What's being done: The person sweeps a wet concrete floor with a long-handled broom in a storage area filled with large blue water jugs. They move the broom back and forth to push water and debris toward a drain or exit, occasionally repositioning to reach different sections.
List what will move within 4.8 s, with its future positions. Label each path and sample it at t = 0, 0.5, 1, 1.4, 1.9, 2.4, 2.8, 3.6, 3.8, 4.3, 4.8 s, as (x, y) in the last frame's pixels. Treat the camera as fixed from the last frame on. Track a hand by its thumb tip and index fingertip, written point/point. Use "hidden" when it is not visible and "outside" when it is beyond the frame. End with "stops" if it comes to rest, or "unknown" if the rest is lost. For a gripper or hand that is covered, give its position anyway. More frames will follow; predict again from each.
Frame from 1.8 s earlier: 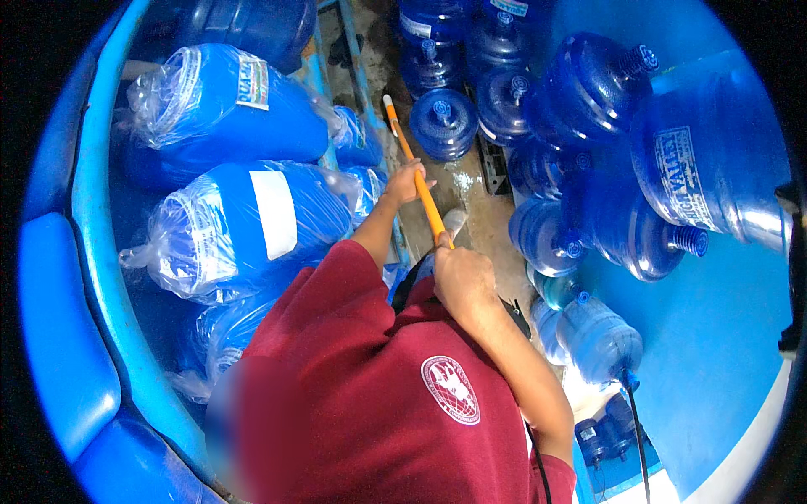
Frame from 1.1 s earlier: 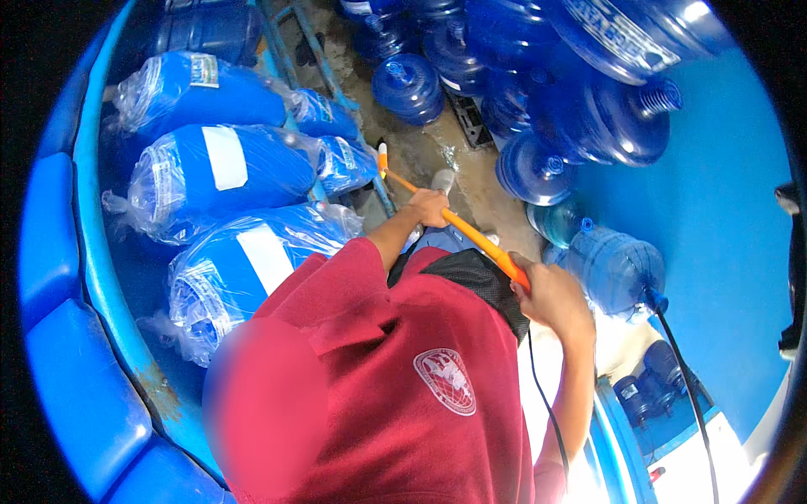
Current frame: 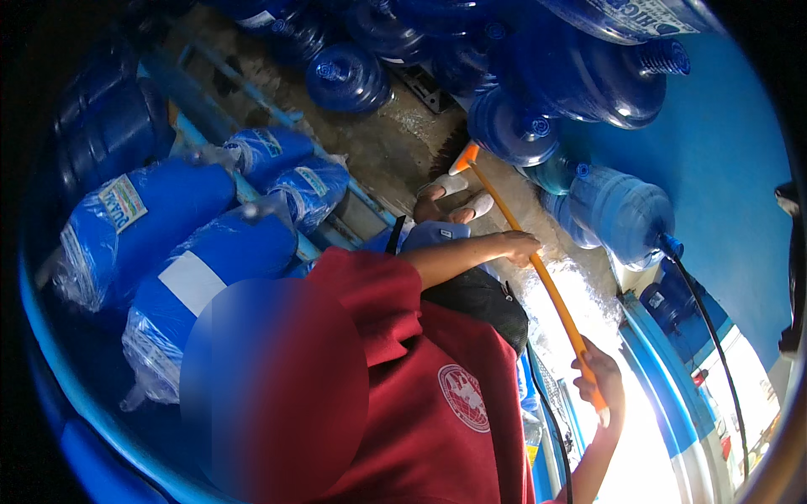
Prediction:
broom with long orange-yellow handle: (532, 256) (485, 235) (530, 276) (537, 293) (452, 223) (529, 275) (506, 268) (500, 257) (493, 244) (478, 195) (511, 262)
left hand: (525, 263)/(526, 256) (477, 232)/(468, 227) (511, 265)/(518, 257) (516, 284)/(516, 279) (447, 208)/(439, 206) (510, 264)/(515, 258) (487, 256)/(485, 253) (490, 244)/(481, 240) (490, 229)/(480, 225) (474, 172)/(463, 173) (500, 255)/(495, 250)
right hand: (585, 355)/(580, 337) (571, 327)/(561, 308) (565, 362)/(559, 349) (594, 407)/(589, 388) (527, 298)/(516, 281) (565, 371)/(563, 354) (577, 387)/(574, 360) (549, 371)/(548, 340) (544, 388)/(553, 344) (535, 321)/(539, 283) (541, 383)/(552, 355)

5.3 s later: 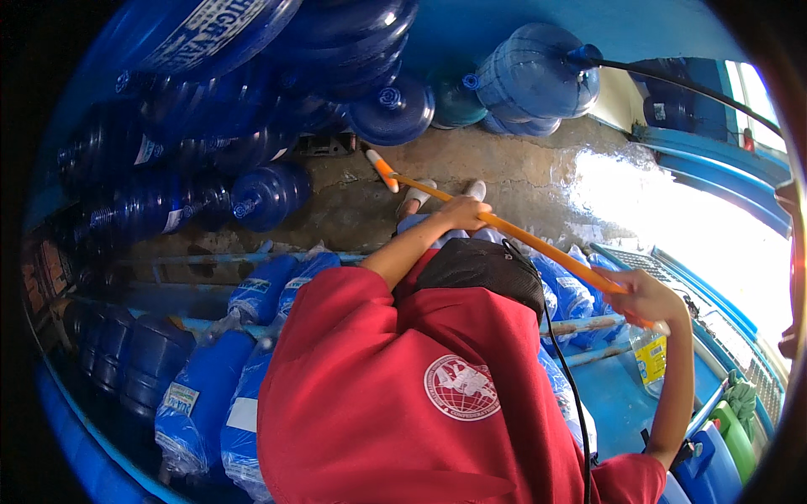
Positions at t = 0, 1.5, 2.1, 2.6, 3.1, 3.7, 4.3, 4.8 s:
broom with long orange-yellow handle: (498, 223) (533, 211) (469, 252) (422, 195) (450, 252) (265, 281) (330, 238) (442, 231)
left hand: (487, 220)/(481, 218) (487, 213)/(488, 209) (436, 225)/(441, 218) (430, 190)/(428, 182) (449, 234)/(447, 222) (272, 241)/(279, 243) (326, 217)/(340, 225) (401, 212)/(422, 222)
right hand: (609, 303)/(594, 271) (678, 349)/(690, 310) (601, 415)/(549, 420) (389, 212)/(383, 247) (281, 418)/(279, 405) (150, 390)/(166, 385) (226, 286)/(239, 289) (361, 244)/(362, 243)

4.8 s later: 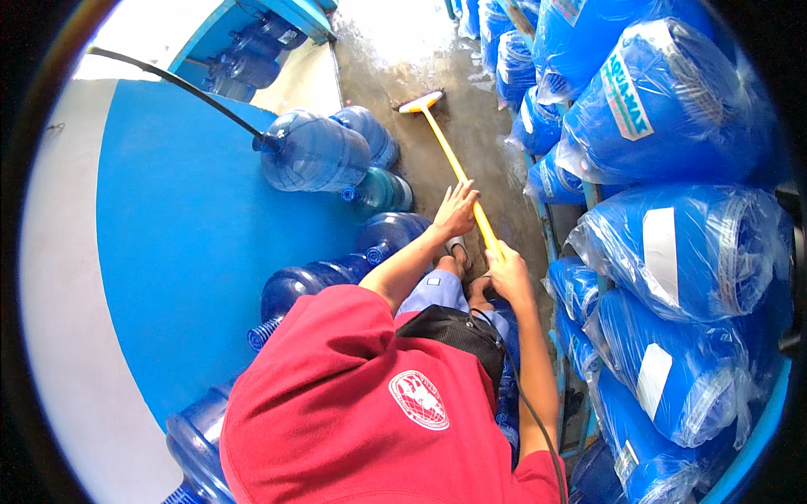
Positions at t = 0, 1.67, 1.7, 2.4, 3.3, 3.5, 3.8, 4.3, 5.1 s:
broom with long orange-yellow handle: (464, 184) (462, 180) (462, 181) (504, 291) (516, 300) (533, 370) (537, 403) (526, 356) (513, 326)
left hand: (474, 218)/(478, 197) (472, 230)/(472, 213) (473, 232)/(473, 216) (511, 283)/(509, 287) (511, 261)/(510, 265) (517, 345)/(520, 340) (528, 380)/(529, 376) (511, 338)/(510, 337) (498, 336)/(519, 336)
right hand: (492, 257)/(497, 255) (500, 254)/(504, 248) (502, 258)/(506, 251) (526, 395)/(536, 377) (535, 481)/(562, 452) outside outside (543, 474)/(553, 460) (518, 431)/(527, 419)

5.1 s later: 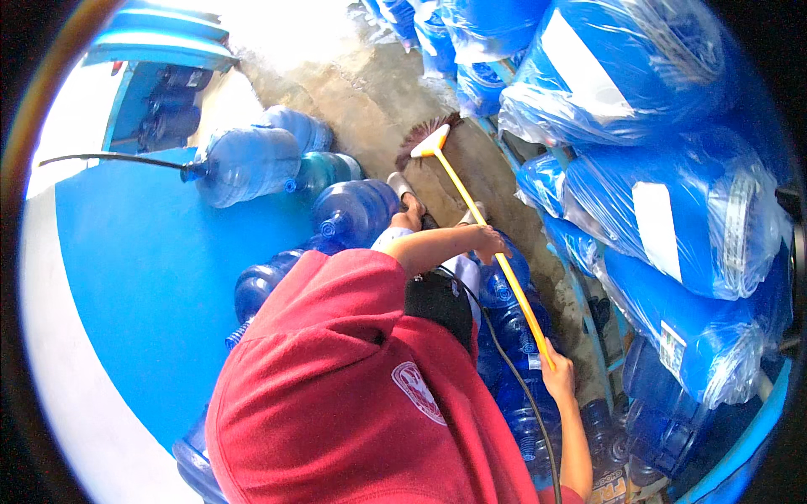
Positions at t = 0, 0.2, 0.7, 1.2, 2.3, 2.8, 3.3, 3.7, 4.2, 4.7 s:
broom with long orange-yellow handle: (494, 246) (457, 187) (351, 79) (374, 89) (334, 73) (278, 44) (385, 109) (380, 111) (305, 43) (260, 12)
left hand: (486, 263)/(508, 255) (467, 221)/(476, 210) (386, 111)/(397, 119) (390, 88)/(404, 97) (364, 87)/(373, 95) (306, 63)/(325, 66) (416, 133)/(414, 136) (406, 128)/(405, 132) (321, 45)/(331, 49) (262, 50)/(275, 46)
right hand: (542, 355)/(547, 338) (508, 274)/(511, 256) (384, 115)/(391, 113) (399, 119)/(413, 100) (366, 101)/(373, 92) (311, 69)/(321, 69) (417, 158)/(428, 134) (400, 162)/(410, 147) (318, 52)/(327, 52) (286, 21)/(290, 22)

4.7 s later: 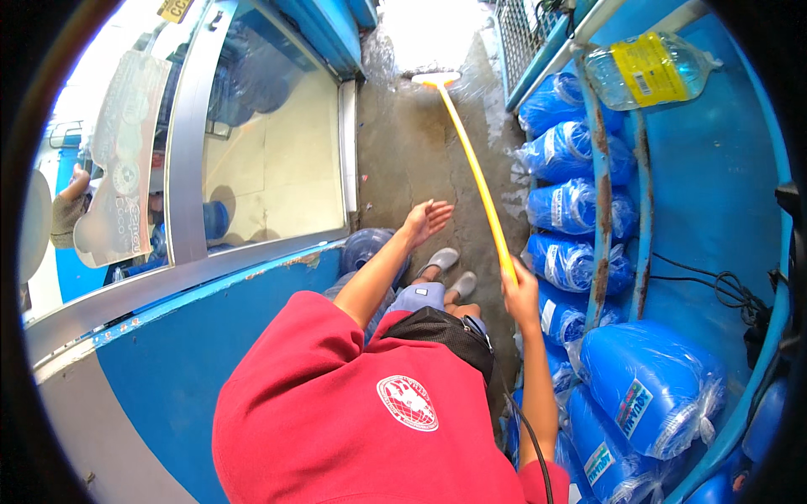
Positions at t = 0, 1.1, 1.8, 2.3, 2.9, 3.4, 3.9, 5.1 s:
broom with long orange-yellow handle: (480, 183) (451, 75) (477, 108) (453, 100) outside (420, 3) outside (451, 45)
left hand: (433, 200)/(448, 204) (416, 173)/(418, 181) (478, 107)/(481, 115) (459, 109)/(458, 114) (420, 8)/(424, 9) (420, 16)/(425, 23) (421, 10)/(427, 19) (431, 114)/(447, 124)
right hand: (501, 269)/(501, 260) (463, 126)/(461, 133) (512, 164)/(519, 154) (483, 132)/(484, 126) outside outside (419, 2)/(423, 6) (350, 95)/(379, 107)

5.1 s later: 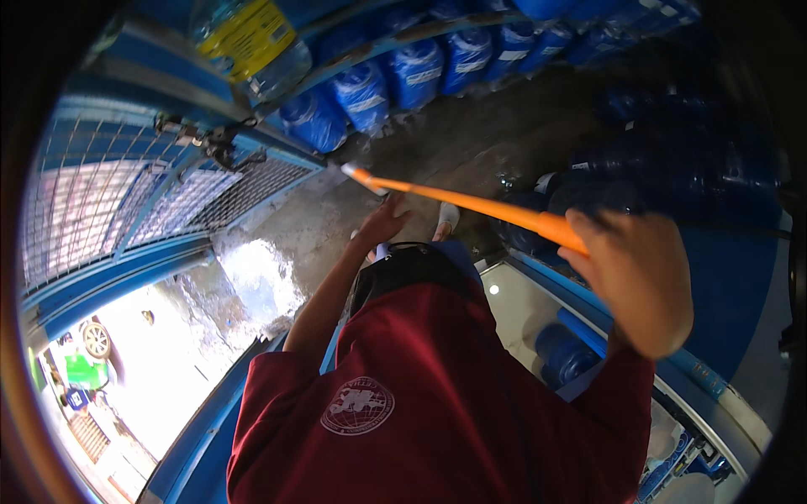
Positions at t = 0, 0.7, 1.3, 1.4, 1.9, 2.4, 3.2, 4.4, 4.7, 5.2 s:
broom with long orange-yellow handle: (441, 195) (620, 146) (609, 116) (611, 121) (592, 133) (617, 108) hidden (643, 95) (626, 92) (628, 111)
left hand: (415, 217)/(412, 200) (616, 163)/(605, 157) (591, 132)/(592, 123) (587, 131)/(587, 125) (580, 140)/(569, 147) (591, 124)/(584, 127) (648, 149)/(643, 147) (605, 104)/(603, 102) (596, 102)/(594, 103) (585, 130)/(582, 127)
right hand: (571, 251)/(573, 221) (642, 197)/(648, 178) (632, 139)/(637, 134) (642, 150)/(645, 148) (624, 159)/(613, 165) (663, 125)/(659, 136) (687, 122)/(678, 123) (705, 112)/(692, 106) (678, 97)/(667, 91) (690, 102)/(678, 94)

